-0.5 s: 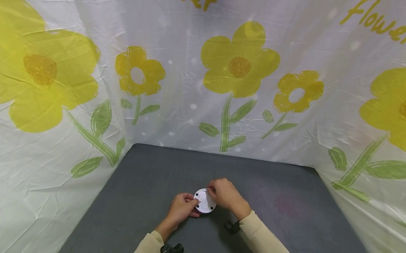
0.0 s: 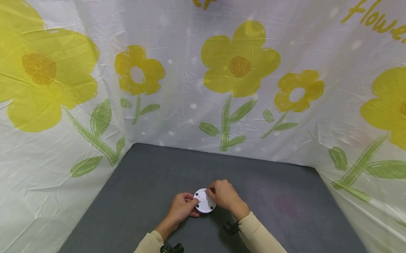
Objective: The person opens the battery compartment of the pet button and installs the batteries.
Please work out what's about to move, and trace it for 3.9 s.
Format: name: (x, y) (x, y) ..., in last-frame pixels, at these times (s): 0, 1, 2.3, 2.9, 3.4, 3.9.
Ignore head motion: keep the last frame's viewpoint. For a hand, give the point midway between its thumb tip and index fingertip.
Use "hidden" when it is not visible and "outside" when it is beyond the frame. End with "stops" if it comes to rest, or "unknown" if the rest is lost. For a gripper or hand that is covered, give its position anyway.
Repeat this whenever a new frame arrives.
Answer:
round blue and white pet button: (205, 200) (205, 201) (212, 192) (214, 188) (214, 195) (214, 200)
left hand: (194, 199) (195, 199) (201, 184) (204, 187) (208, 192) (208, 195)
right hand: (204, 191) (214, 196) (217, 189) (218, 188) (216, 194) (215, 199)

